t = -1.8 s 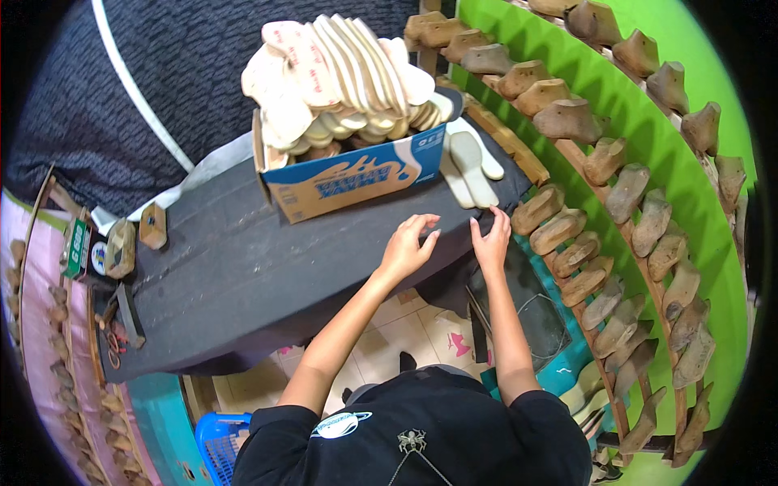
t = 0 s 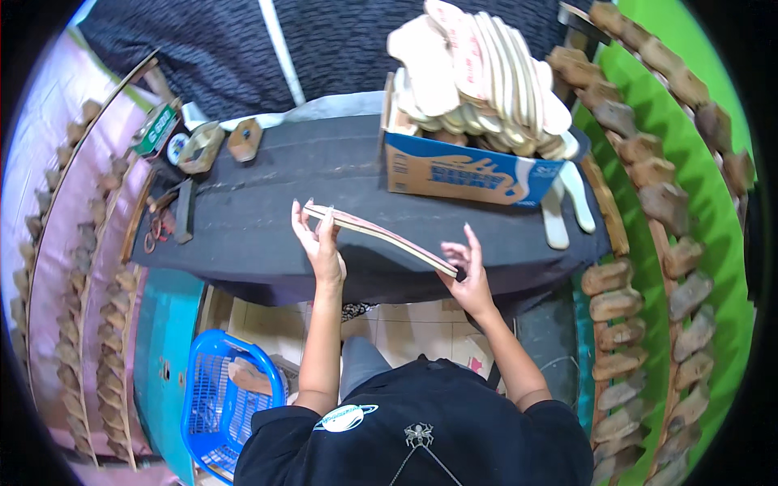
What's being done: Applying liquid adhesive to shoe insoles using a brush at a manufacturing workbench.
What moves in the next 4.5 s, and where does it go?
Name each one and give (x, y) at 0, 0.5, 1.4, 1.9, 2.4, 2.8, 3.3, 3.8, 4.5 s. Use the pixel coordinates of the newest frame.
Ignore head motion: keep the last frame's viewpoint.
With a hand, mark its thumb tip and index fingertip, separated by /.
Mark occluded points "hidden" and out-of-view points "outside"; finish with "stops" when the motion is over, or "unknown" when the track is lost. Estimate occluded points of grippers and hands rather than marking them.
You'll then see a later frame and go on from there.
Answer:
insole with pink printed face: (382, 236) (269, 212) (261, 211) (263, 208) (261, 209) (259, 210) stops
blue-handled glue brush: (247, 134) (247, 134) (247, 134) (248, 137) (246, 132) (247, 137) (230, 198) (231, 198) (236, 203)
left hand: (328, 217)/(302, 202) (225, 224)/(219, 208) (220, 212)/(227, 205) (226, 206)/(231, 198) (224, 206)/(230, 198) (223, 209)/(232, 204) stops
right hand: (438, 275)/(464, 233) (324, 237)/(346, 183) (256, 149)/(255, 141) (250, 142)/(251, 136) (253, 136)/(255, 130) (262, 133)/(263, 128) (247, 205)/(244, 194) (247, 202)/(245, 191) (248, 208)/(249, 194)

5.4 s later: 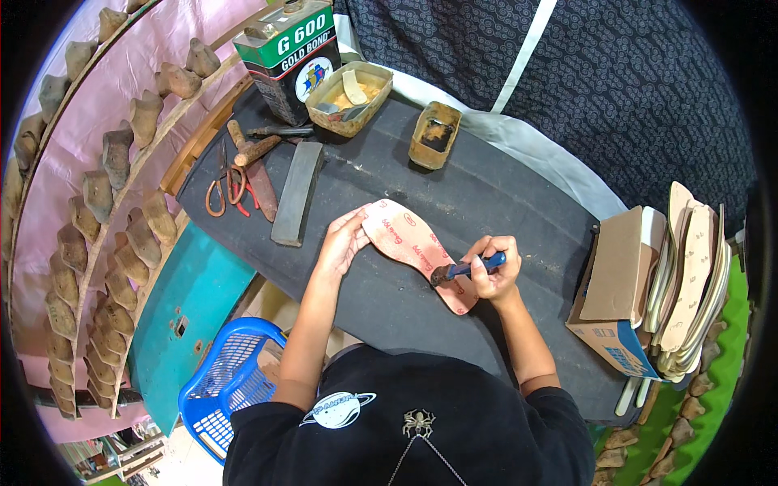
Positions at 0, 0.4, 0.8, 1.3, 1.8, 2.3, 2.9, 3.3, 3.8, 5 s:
blue-handled glue brush: (467, 267) (445, 246) (455, 243) (486, 253) (486, 249) (484, 257) (488, 278) (484, 271) (499, 315) (498, 209)
right hand: (471, 255)/(487, 249) (458, 248)/(473, 242) (470, 239)/(482, 233) (493, 229)/(502, 230) (501, 228)/(509, 231) (509, 253)/(517, 254) (508, 279)/(517, 280) (502, 287)/(516, 282) (513, 313)/(521, 312) (534, 214)/(532, 210)

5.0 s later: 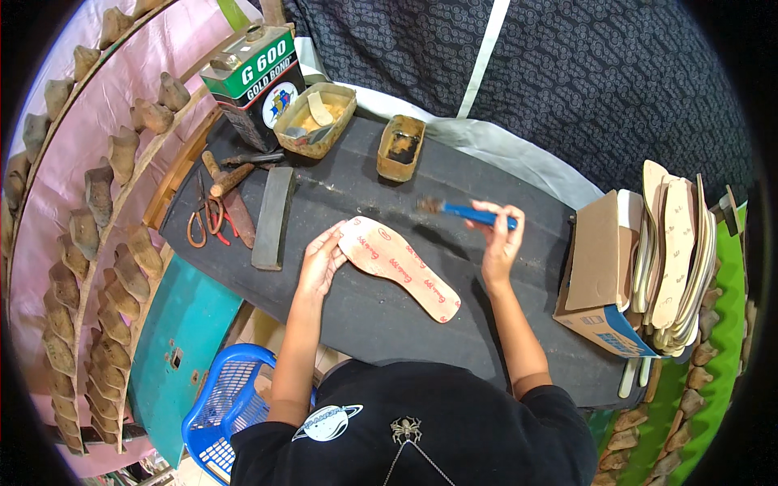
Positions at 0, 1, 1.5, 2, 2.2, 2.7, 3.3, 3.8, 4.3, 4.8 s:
insole with pink printed face: (397, 264) (397, 263) (370, 290) (306, 421) (301, 448) (282, 439) (270, 404) (286, 399) (287, 401) (297, 425)
blue-handled glue brush: (467, 213) (418, 147) stops
left hand: (337, 232)/(345, 224) (340, 229)/(347, 220) (293, 252)/(307, 240) (226, 393)/(239, 373) (230, 428)/(241, 414) (231, 421)/(238, 412) (237, 391)/(243, 386) (258, 385)/(264, 384) (264, 387)/(269, 387) (368, 403)/(368, 388)
right hand: (504, 214)/(502, 210) (425, 150)/(429, 142) (371, 193)/(372, 185) (247, 346)/(250, 348) (247, 394)/(254, 393) (246, 402)/(251, 401) (269, 378)/(271, 378) (285, 385)/(285, 384) (300, 393)/(300, 391) (398, 415)/(398, 403)

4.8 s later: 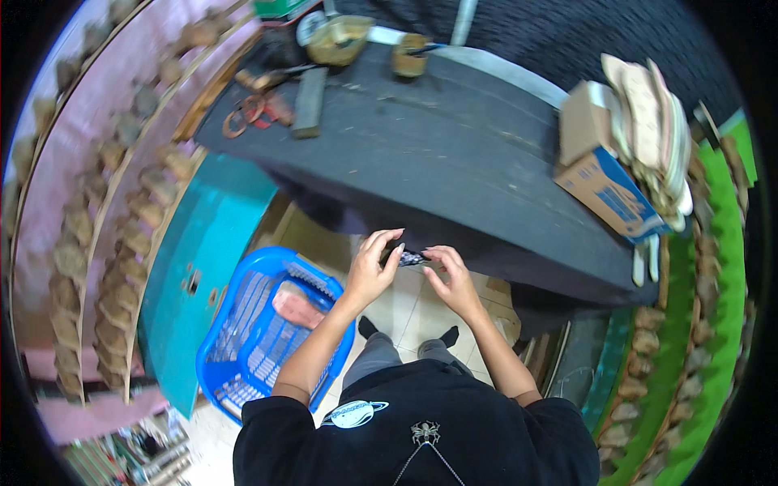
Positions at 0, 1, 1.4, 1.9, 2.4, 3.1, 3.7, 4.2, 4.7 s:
insole with pink printed face: (639, 262) (639, 262) (646, 263) (630, 295) (589, 269) (427, 200) (407, 152) (409, 134) (413, 128)
left hand: (401, 250)/(400, 234) (624, 264)/(621, 257) (621, 245)/(617, 240) (631, 232)/(624, 235) (574, 170)/(574, 190) (349, 154)/(368, 159) (334, 132)/(350, 132) (347, 99)/(362, 100) (361, 96)/(373, 97)
right hand: (429, 270)/(429, 255) (624, 272)/(637, 272) (626, 284)/(638, 282) (615, 336)/(617, 325) (597, 313)/(580, 299) (515, 216)/(477, 221) (482, 149)/(471, 170) (440, 58)/(451, 51) (421, 54)/(433, 48)

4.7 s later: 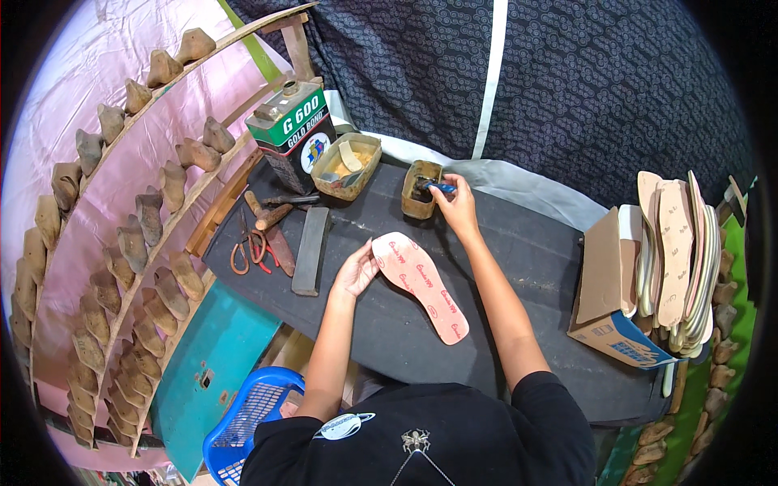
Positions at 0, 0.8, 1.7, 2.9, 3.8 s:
blue-handled glue brush: (436, 186) (447, 183) (419, 262) (439, 276) (418, 281)
left hand: (368, 240)/(381, 240) (370, 240)/(385, 241) (363, 248)/(374, 246) (366, 262)/(377, 257) (369, 263)/(376, 267)
right hand: (433, 188)/(448, 177) (457, 186)/(459, 181) (435, 270)/(434, 257) (456, 280)/(454, 269) (429, 286)/(428, 274)

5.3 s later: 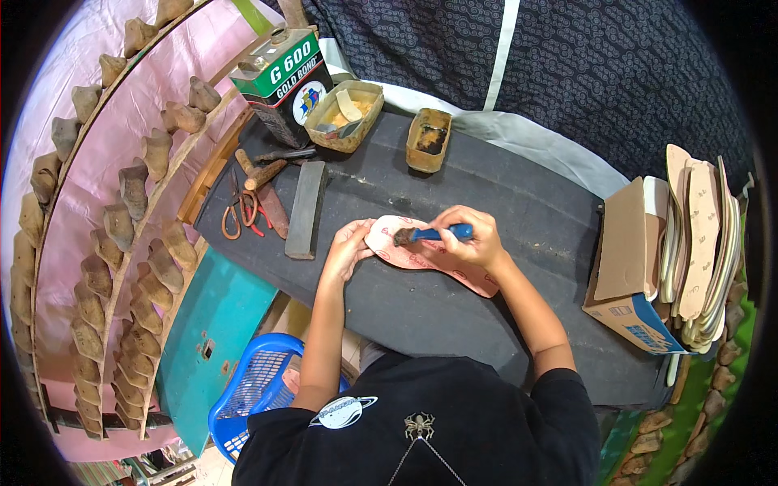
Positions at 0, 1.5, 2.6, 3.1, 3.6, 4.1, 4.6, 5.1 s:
blue-handled glue brush: (433, 234) (467, 221) (478, 229) (483, 233) (540, 274) (469, 255) (515, 281) (530, 285)
right hand: (444, 232)/(447, 228) (481, 195)/(479, 204) (500, 210)/(496, 220) (499, 225)/(498, 227) (558, 253)/(553, 260) (480, 258)/(483, 250) (524, 267)/(523, 270) (533, 274)/(534, 276)

